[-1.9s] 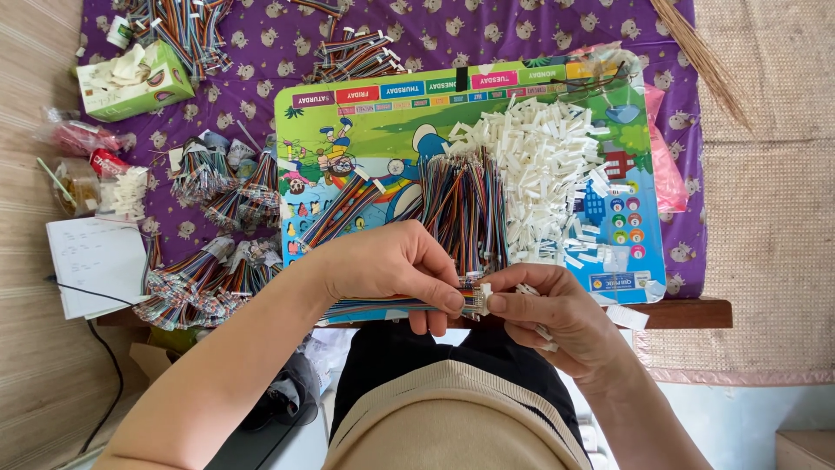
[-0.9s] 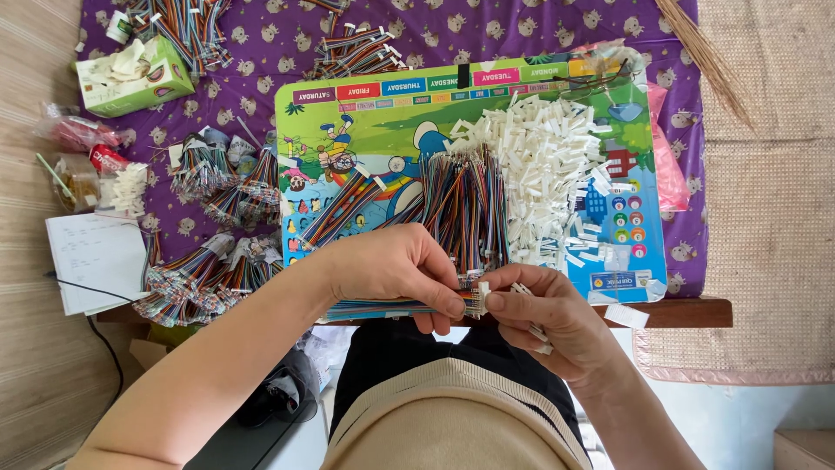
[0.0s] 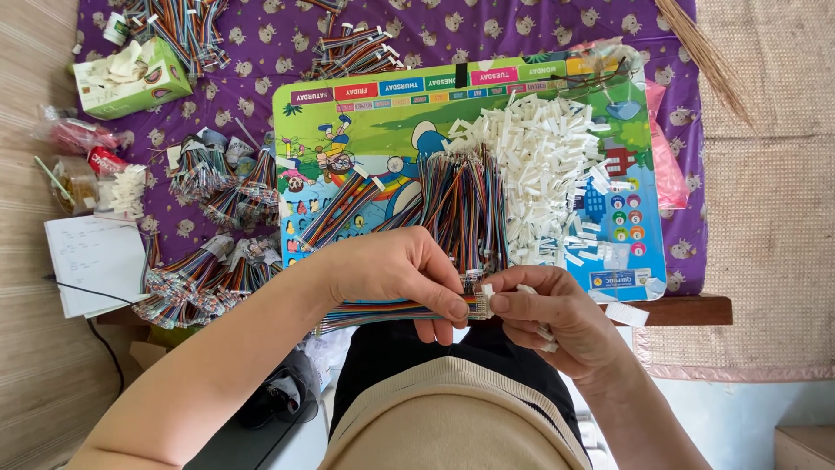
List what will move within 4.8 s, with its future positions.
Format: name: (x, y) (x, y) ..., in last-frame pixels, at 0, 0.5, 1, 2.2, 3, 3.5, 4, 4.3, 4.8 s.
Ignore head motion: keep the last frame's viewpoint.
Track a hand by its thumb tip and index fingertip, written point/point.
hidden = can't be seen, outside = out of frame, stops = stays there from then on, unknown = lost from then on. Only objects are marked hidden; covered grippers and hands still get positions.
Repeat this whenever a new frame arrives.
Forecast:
multicolored ribbon cable: (398, 309) (403, 306) (402, 308) (402, 310) (407, 300) (367, 235) (352, 214) stops
white plastic connector: (487, 300) (486, 300) (484, 301) (481, 297) (482, 286) (407, 203) (374, 168) stops
handful of white connectors: (538, 320) (537, 319) (537, 319) (528, 297) (525, 295) hidden hidden hidden (519, 333)
left hand: (467, 319)/(471, 320) (466, 315)/(471, 316) (462, 315)/(470, 315) (464, 310)/(472, 312) (470, 300)/(462, 320) (401, 215)/(396, 239) (462, 275)/(448, 286) (464, 272)/(453, 287) (465, 289)/(460, 294)
right hand: (495, 309)/(487, 294) (493, 310)/(486, 293) (486, 309)/(477, 293) (482, 303)/(481, 291) (480, 297)/(480, 287) (508, 256)/(502, 273) (463, 273)/(480, 274) (474, 271)/(482, 285) (477, 292)/(462, 293)

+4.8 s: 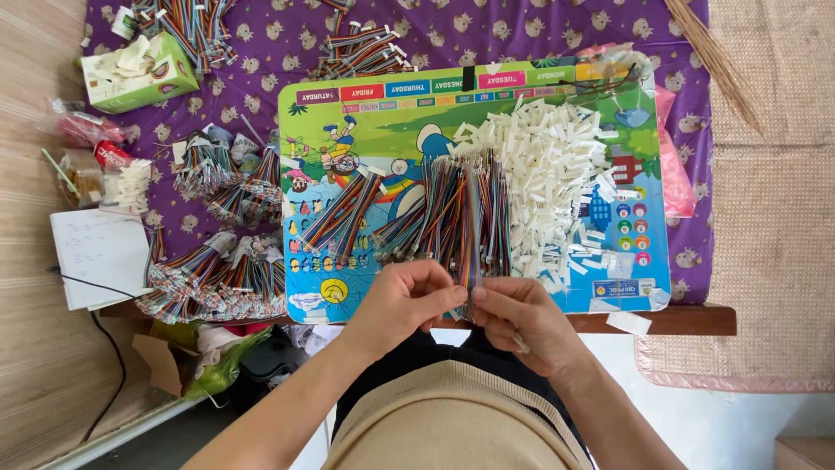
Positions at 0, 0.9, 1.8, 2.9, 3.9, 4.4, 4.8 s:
multicolored ribbon cable: (470, 242) (448, 245) (435, 313) (424, 318) (406, 308) stops
handful of white connectors: (519, 339) hidden (535, 314) (538, 327) (552, 333) (551, 331) (550, 326)
left hand: (466, 295)/(461, 299) (435, 181)/(454, 171) (494, 276)/(500, 278) (488, 298)/(493, 295) (476, 315)/(482, 318) (470, 315)/(476, 322) (468, 314)/(475, 320)
right hand: (478, 297)/(463, 297) (468, 314)/(468, 327) (499, 244)/(495, 276) (505, 287)/(487, 262) (501, 310)/(494, 287) (496, 311)/(486, 291) (491, 311)/(482, 297)

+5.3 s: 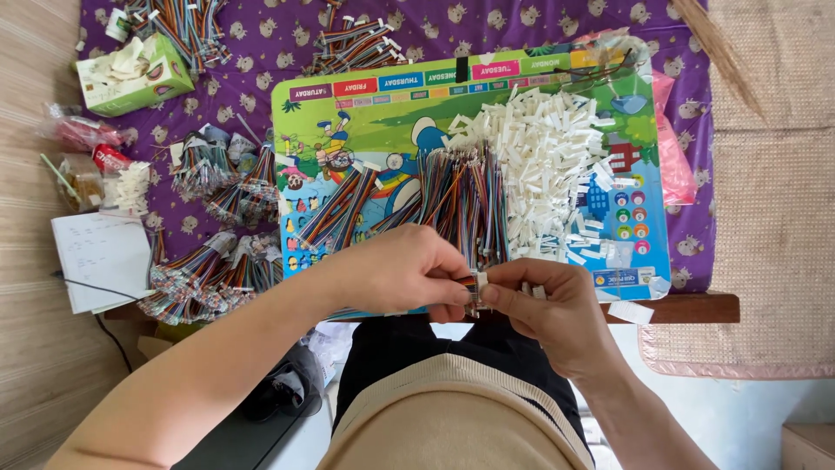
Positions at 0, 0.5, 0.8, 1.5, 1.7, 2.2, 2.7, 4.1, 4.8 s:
multicolored ribbon cable: (402, 298) (403, 292) (405, 278) (361, 231) (339, 203) stops
multicolored ribbon cable: hidden hidden hidden hidden (502, 216) (513, 221) (529, 215) (496, 203) (492, 224)
white plastic connector: (481, 285) (478, 282) (482, 265) (413, 205) (403, 197) (376, 174) stops
handful of white connectors: (535, 292) (528, 292) (531, 309) hidden hidden hidden (550, 337) (542, 302) (546, 317)
left hand: (468, 301)/(469, 315) (466, 291)/(457, 315) (458, 276)/(437, 293) (408, 214)/(410, 235) (401, 204)/(396, 177) (476, 253)/(471, 265) (486, 252)/(506, 257) (498, 275)/(520, 269) (485, 225)/(501, 222)
right hand: (487, 293)/(485, 280) (483, 292)/(479, 280) (482, 278)/(482, 268) (519, 235)/(513, 246) (498, 247)/(510, 246) (527, 263)/(529, 275) (521, 275)/(512, 282) (493, 283)/(515, 319) (492, 300)/(522, 333)

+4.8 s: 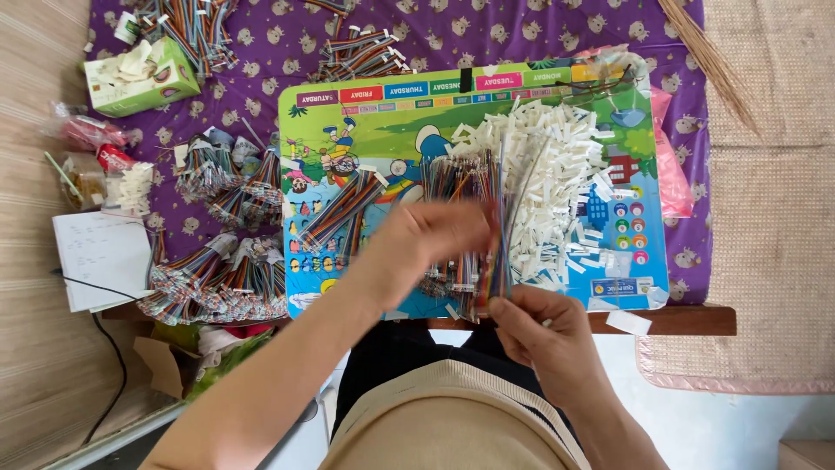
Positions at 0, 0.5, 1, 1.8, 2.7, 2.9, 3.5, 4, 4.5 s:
multicolored ribbon cable: (493, 228) (484, 236) (448, 294) (443, 329) (442, 326) (442, 327) (434, 328) (425, 317) (424, 330)
handful of white connectors: (544, 321) hidden hidden (541, 336) (526, 335) (525, 335) (525, 335) (529, 310) (532, 326)
left hand: (487, 228)/(502, 226) (498, 260)/(508, 265) (498, 250)/(503, 256) (498, 296)/(511, 294) (499, 286)/(509, 288) (501, 286)/(507, 291) (495, 287)/(501, 296) (482, 283)/(488, 286) (479, 318)/(487, 321)
right hand: (492, 303)/(521, 337) (481, 309)/(504, 344) (513, 286)/(516, 316) (514, 260)/(497, 274) (512, 256)/(497, 269) (511, 256)/(497, 271) (512, 258)/(490, 262) (544, 273)/(489, 241) (492, 295)/(485, 280)

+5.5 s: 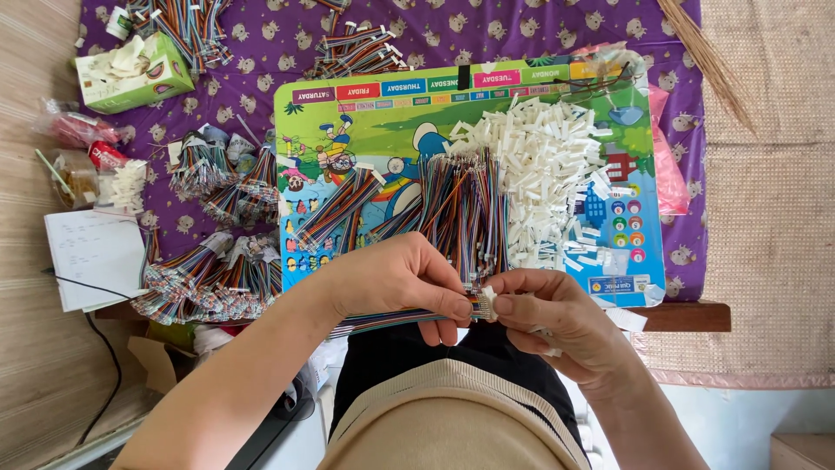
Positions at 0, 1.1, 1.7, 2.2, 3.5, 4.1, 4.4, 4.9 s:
multicolored ribbon cable: (402, 317) (405, 313) (410, 313) (407, 312) (416, 301) (406, 301) (363, 220) (362, 219)
white plastic connector: (489, 302) (494, 307) (491, 306) (490, 306) (490, 287) (482, 301) (398, 189) (395, 187)
handful of white connectors: (548, 339) (551, 344) (535, 306) (534, 308) (524, 308) hidden hidden hidden
left hand: (469, 315)/(471, 322) (471, 316)/(474, 324) (469, 312)/(473, 322) (471, 319)/(456, 333) (470, 297)/(443, 310) (471, 302)/(462, 330) (398, 207)/(393, 183) (508, 272)/(505, 287)
right hand: (495, 309)/(485, 294) (497, 313)/(482, 297) (491, 315)/(484, 303) (489, 312)/(481, 305) (484, 294)/(483, 286) (476, 305)/(475, 296) (516, 281)/(524, 285) (528, 280)/(526, 289)

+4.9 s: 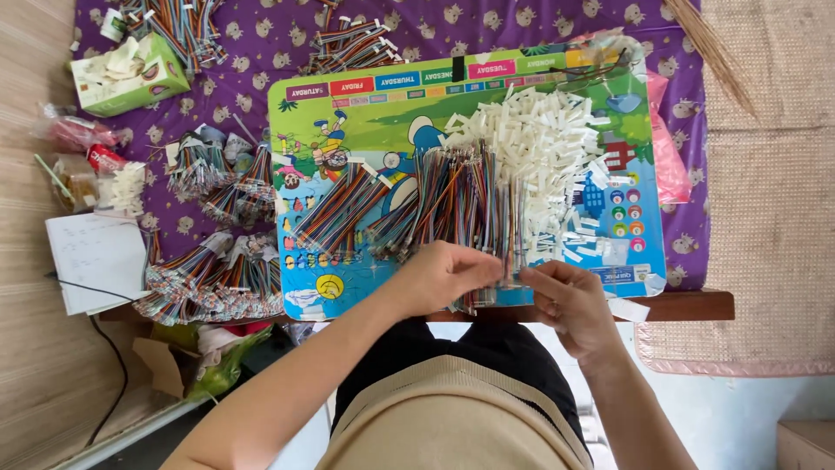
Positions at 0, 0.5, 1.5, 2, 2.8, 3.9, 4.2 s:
multicolored ribbon cable: (513, 228) (483, 214) (468, 316) (461, 323) (458, 314) (417, 311) (415, 315)
left hand: (502, 265)/(500, 280) (509, 239)/(515, 251) (518, 286)/(500, 306) (499, 293)/(509, 292) (509, 284)/(508, 299) (477, 288)/(482, 295) (479, 300)/(483, 302)
right hand: (525, 272)/(523, 282) (495, 289)/(497, 295) (532, 245)/(503, 247) (516, 246)/(502, 278) (509, 243)/(490, 263) (493, 273)/(471, 255) (502, 282)/(484, 237)

